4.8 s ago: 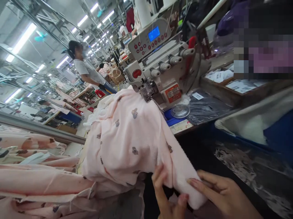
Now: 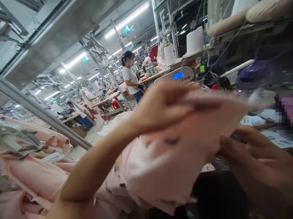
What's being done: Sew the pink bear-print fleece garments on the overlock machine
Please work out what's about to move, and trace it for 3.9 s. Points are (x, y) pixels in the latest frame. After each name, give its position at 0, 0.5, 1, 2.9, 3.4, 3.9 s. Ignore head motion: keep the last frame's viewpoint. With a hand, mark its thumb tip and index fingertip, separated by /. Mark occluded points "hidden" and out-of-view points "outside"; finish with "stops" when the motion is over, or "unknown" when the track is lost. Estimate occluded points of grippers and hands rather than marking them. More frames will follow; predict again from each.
pink bear-print fleece garment: (165, 155) (169, 126) (163, 128) (134, 132) (136, 146) (138, 165)
left hand: (186, 96)/(181, 110) (202, 7)/(187, 17) (184, 11)/(148, 35) unknown
right hand: (207, 141)/(203, 135) (216, 161)/(226, 142) (215, 192)/(208, 192) (188, 186)/(188, 186) unknown

